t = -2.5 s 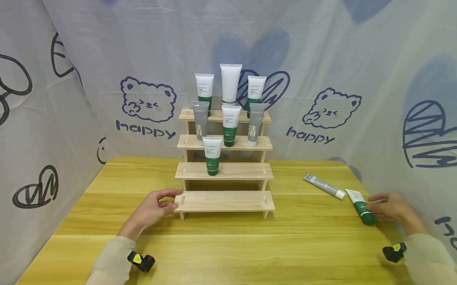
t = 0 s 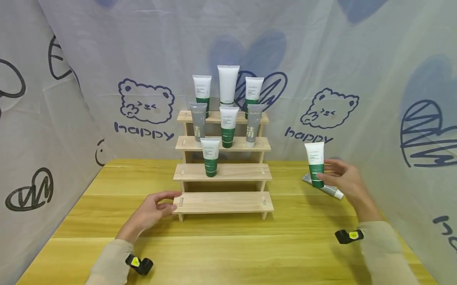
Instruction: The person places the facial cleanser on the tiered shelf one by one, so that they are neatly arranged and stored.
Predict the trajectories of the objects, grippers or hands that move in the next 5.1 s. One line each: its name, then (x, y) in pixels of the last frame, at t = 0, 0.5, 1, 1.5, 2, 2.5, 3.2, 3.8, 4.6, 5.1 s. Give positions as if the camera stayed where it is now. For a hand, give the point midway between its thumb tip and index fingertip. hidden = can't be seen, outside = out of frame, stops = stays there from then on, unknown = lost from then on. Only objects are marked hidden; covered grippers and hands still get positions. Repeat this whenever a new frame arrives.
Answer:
white and green cleanser tube: (316, 165) (304, 163) (295, 158) (285, 156) (275, 155) (267, 154) (256, 156) (248, 156) stops
right hand: (313, 165) (302, 164) (294, 160) (285, 158) (275, 157) (267, 158) (256, 158) (248, 159) stops

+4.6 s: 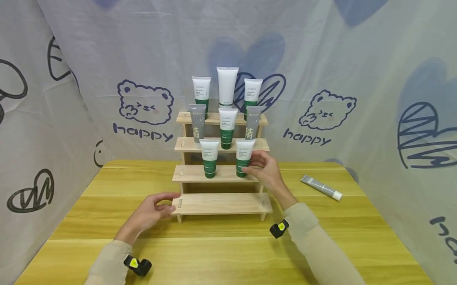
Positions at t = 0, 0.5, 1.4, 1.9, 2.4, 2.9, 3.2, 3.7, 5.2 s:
gray cleanser tube with white cap: (321, 188) (321, 188) (321, 188) (317, 185) (318, 188) (317, 190) (319, 188) (313, 176) (287, 175)
right hand: (243, 161) (244, 161) (289, 166) (312, 183) (314, 187) (316, 191) (316, 187) (309, 177) (285, 175)

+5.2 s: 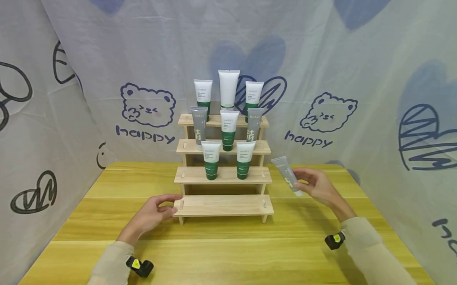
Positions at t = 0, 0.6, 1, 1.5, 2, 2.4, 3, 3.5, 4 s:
gray cleanser tube with white cap: (288, 176) (280, 179) (274, 182) (267, 183) (258, 184) (252, 185) (245, 186) (241, 187) (236, 188)
right hand: (287, 177) (279, 179) (273, 181) (266, 183) (258, 183) (252, 184) (246, 184) (242, 185) (237, 186)

